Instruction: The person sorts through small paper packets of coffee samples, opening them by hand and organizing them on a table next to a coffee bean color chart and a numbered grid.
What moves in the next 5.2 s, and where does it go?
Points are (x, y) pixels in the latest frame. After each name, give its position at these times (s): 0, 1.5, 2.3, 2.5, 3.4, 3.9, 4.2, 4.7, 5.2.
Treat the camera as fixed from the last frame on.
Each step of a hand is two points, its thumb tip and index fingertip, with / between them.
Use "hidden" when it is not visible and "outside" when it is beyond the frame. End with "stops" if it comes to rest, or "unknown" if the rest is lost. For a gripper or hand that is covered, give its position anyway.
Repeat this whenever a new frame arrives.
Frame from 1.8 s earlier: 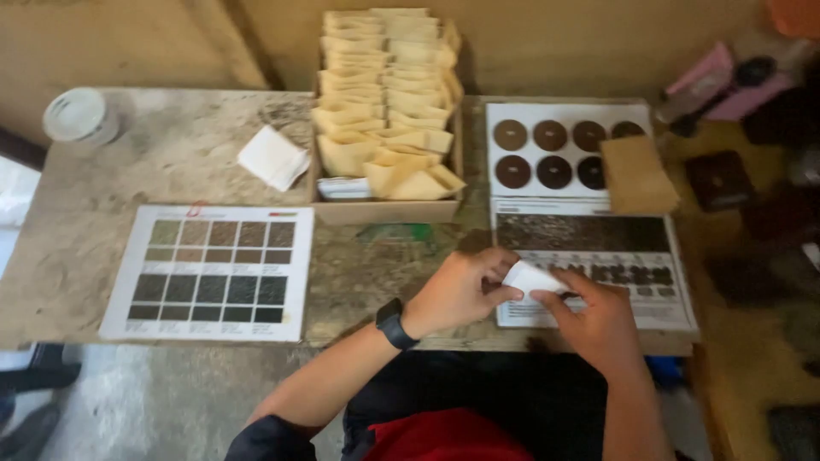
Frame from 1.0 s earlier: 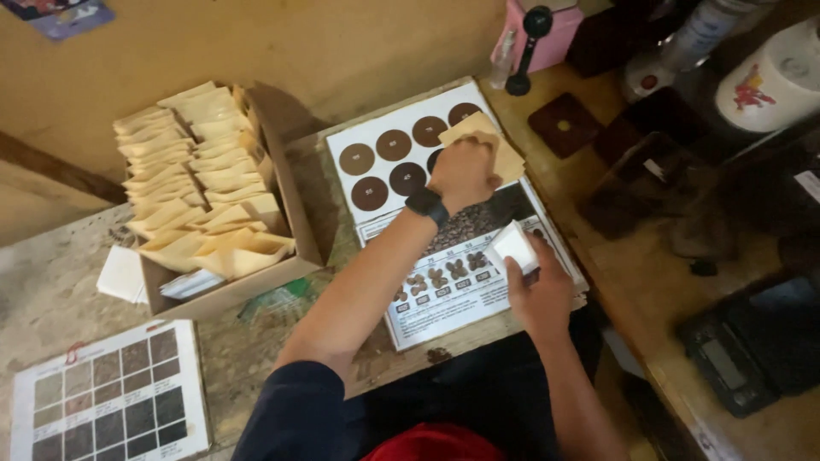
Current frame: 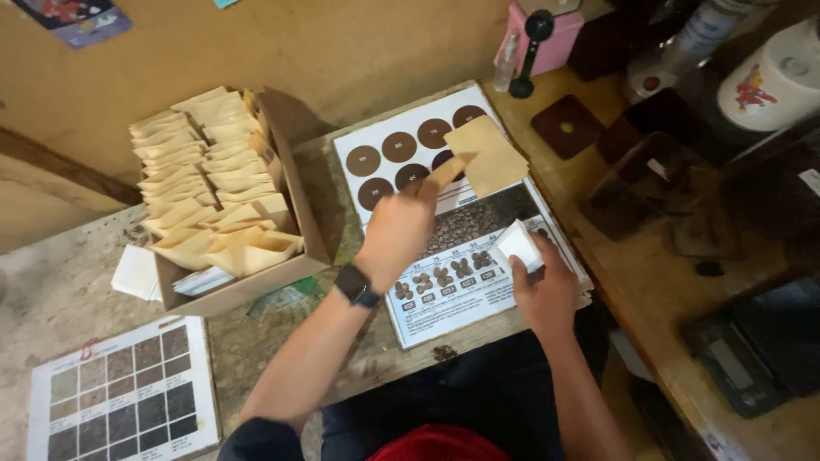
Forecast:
white folded drip filter bag: (518, 247) (452, 282) (463, 279) (467, 276) (398, 306) (395, 306) (393, 307) (447, 288) (486, 266)
tan kraft paper pouch: (443, 175) (399, 240) (396, 245) (397, 245) (382, 263) (377, 264) (376, 264) (412, 259) (432, 224)
left hand: (424, 206)/(428, 206) (418, 275)/(425, 263) (418, 275)/(424, 271) (422, 277)/(428, 273) (394, 257)/(410, 238) (388, 264)/(399, 235) (387, 268)/(402, 233) (411, 259)/(426, 247) (432, 270)/(441, 275)
right hand: (513, 258)/(531, 234) (439, 295)/(456, 280) (434, 277)/(455, 277) (434, 276)/(461, 278) (398, 301)/(393, 297) (402, 302)/(394, 303) (399, 300)/(392, 303) (432, 280)/(438, 277) (457, 262)/(476, 253)

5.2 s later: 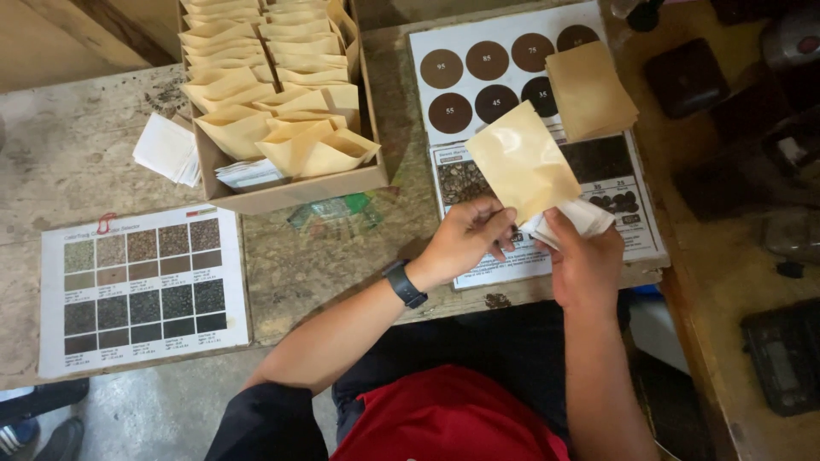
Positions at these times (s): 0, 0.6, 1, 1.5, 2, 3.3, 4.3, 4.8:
white folded drip filter bag: (574, 222) (578, 222) (572, 219) (562, 227) (554, 225) (550, 255) (561, 234) (550, 235)
tan kraft paper pouch: (523, 161) (515, 171) (507, 179) (498, 181) (488, 191) (507, 217) (498, 193) (490, 197)
left hand: (511, 214)/(516, 221) (510, 221)/(524, 223) (512, 228)/(523, 233) (520, 236)/(501, 228) (508, 232)/(498, 238) (509, 248)/(521, 258) (520, 238)/(508, 250) (519, 240)/(510, 251)
right hand: (544, 211)/(562, 204) (528, 224)/(557, 212) (535, 221)/(560, 212) (520, 225)/(548, 220) (526, 223)/(549, 218) (528, 257)/(531, 254) (543, 237)/(621, 200) (533, 234)/(552, 241)

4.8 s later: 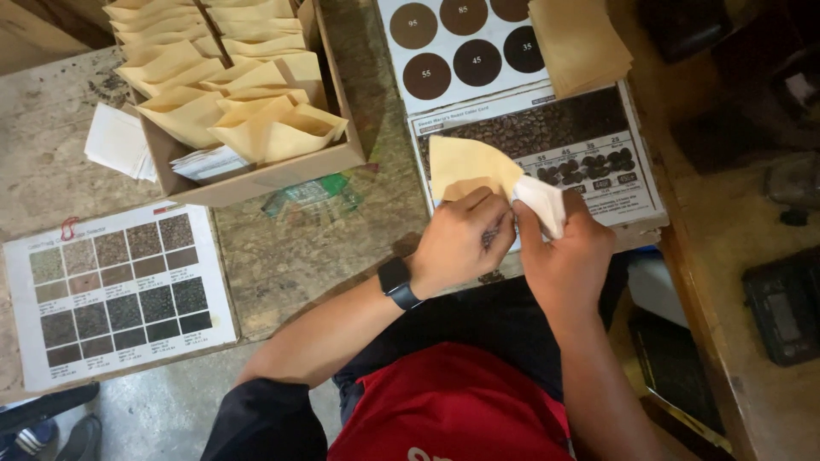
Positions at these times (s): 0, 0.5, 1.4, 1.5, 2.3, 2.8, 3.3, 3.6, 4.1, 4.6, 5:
white folded drip filter bag: (539, 205) (468, 243) (460, 239) (461, 239) (473, 237) (542, 195) (528, 200) (520, 201) (496, 208) (497, 202) (495, 201)
tan kraft paper pouch: (471, 169) (457, 176) (445, 174) (447, 175) (449, 172) (470, 157) (460, 157) (455, 152) (470, 162) (482, 152) (478, 155)
left hand: (506, 213)/(497, 226) (488, 166)/(499, 171) (453, 190)/(494, 146) (455, 191)/(497, 147) (470, 174)/(500, 164) (512, 208)/(495, 201) (487, 192)/(479, 196) (488, 189)/(481, 198) (494, 199)/(480, 211) (482, 182)/(482, 200) (478, 187)/(475, 209)
right hand: (521, 205)/(542, 211) (483, 222)/(477, 214) (471, 218)/(462, 212) (473, 217)/(459, 209) (468, 210)/(469, 209) (512, 194)/(526, 197) (510, 205)/(519, 204) (511, 205)/(518, 221) (508, 202)/(494, 186) (511, 201)/(499, 178) (507, 203)/(497, 180)

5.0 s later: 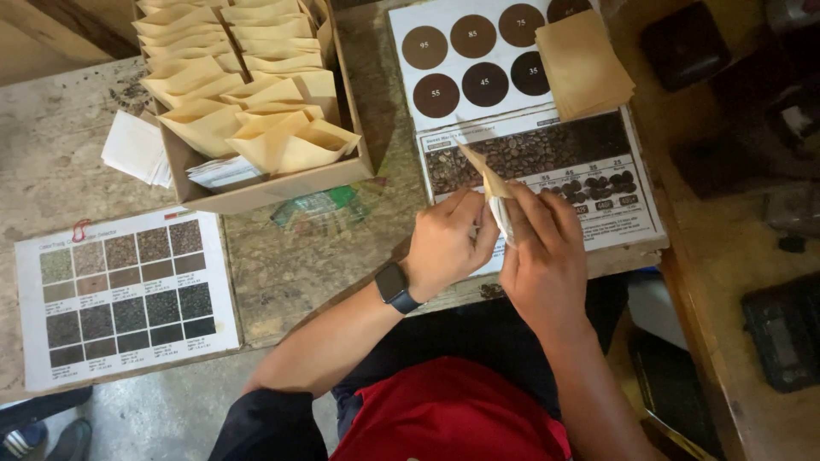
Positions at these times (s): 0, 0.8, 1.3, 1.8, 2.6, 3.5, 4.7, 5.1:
white folded drip filter bag: (501, 218) (504, 221) (477, 241) (471, 249) (469, 249) (530, 211) hidden hidden
tan kraft paper pouch: (486, 173) (483, 175) (465, 185) (449, 191) (442, 189) (497, 173) (476, 209) (448, 223)
left hand: (484, 203)/(481, 225) (488, 206)/(484, 226) (461, 166)/(492, 176) (460, 207)/(505, 166) (463, 215)/(494, 157) (513, 226)/(495, 210) (484, 258)/(472, 268) (468, 283)/(453, 295)
right hand: (513, 220)/(504, 198) (514, 217)/(505, 201) (492, 233)/(485, 223) (488, 230)/(477, 234) (490, 233)/(476, 229) (527, 208)/(518, 213) (526, 244)/(512, 254) (518, 257)/(494, 246)

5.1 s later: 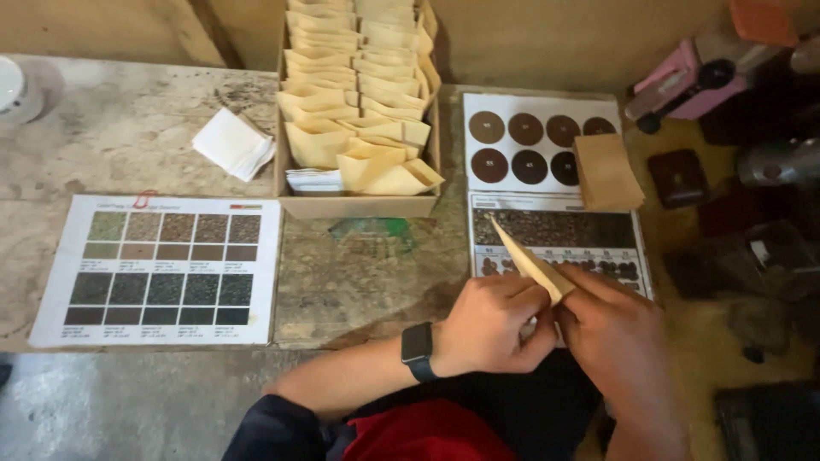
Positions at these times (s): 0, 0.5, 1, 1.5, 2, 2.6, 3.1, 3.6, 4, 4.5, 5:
tan kraft paper pouch: (529, 261) (465, 244) (412, 247) (343, 210) (316, 113) (324, 126) (321, 137) (319, 148) stops
white folded drip filter bag: (314, 181) (314, 181) (314, 181) (314, 181) (314, 181) (315, 170) (264, 139) (407, 172) (548, 246) (602, 266) (599, 267)
left hand: (543, 312)/(527, 320) (481, 295)/(459, 306) (410, 266)/(403, 291) (350, 239)/(348, 255) (286, 171)/(294, 167) (293, 164)/(292, 158) (230, 131)/(236, 119) (377, 148)/(377, 136) (536, 252)/(539, 214) (614, 188)/(615, 182) (600, 200)/(597, 186)
right hand: (570, 304)/(552, 291) (506, 278)/(510, 281) (437, 283)/(437, 238) (390, 225)/(378, 175) (348, 115)/(369, 107) (347, 137)/(347, 117) (327, 160)/(330, 142) (419, 183)/(419, 155) (553, 257)/(566, 231) (605, 268)/(628, 251) (603, 270)/(622, 255)

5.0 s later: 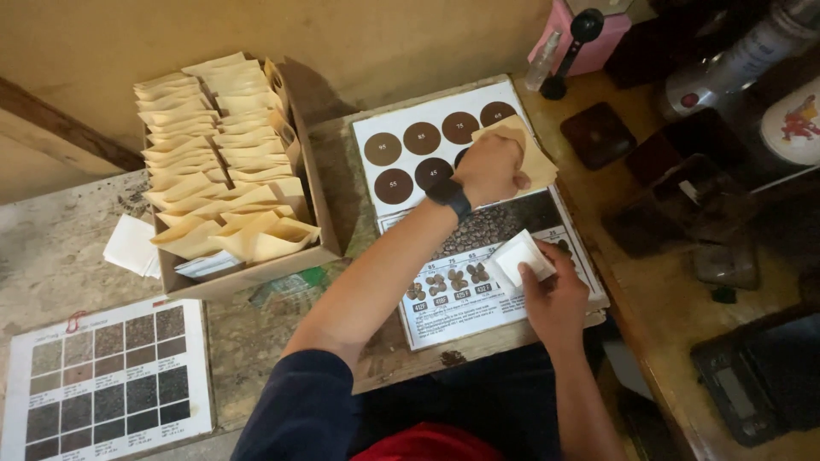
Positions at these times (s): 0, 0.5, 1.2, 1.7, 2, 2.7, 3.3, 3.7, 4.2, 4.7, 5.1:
white folded drip filter bag: (519, 262) (520, 263) (515, 280) (481, 297) (488, 292) (494, 287) (510, 281) (479, 309) (463, 312) (476, 301) (532, 267)
tan kraft paper pouch: (520, 150) (507, 141) (419, 219) (422, 218) (430, 231) (444, 235) (450, 239) (435, 258) (441, 254) (438, 248) (466, 228)
left hand: (520, 186)/(513, 172) (508, 171)/(503, 173) (419, 260)/(419, 260) (438, 278)/(435, 266) (453, 272)/(452, 273) (469, 272)/(469, 265) (484, 281)/(477, 272) (450, 226)/(460, 230) (454, 247)/(481, 232) (472, 249)/(483, 240) (481, 264)/(489, 270)
right hand: (520, 266)/(534, 245) (519, 266)/(536, 245) (517, 284)/(520, 264) (480, 297)/(482, 287) (495, 294)/(493, 280) (494, 287)/(499, 281) (493, 275)/(504, 267) (483, 286)/(476, 287) (475, 300)/(465, 297) (479, 288)/(482, 287) (501, 258)/(533, 259)

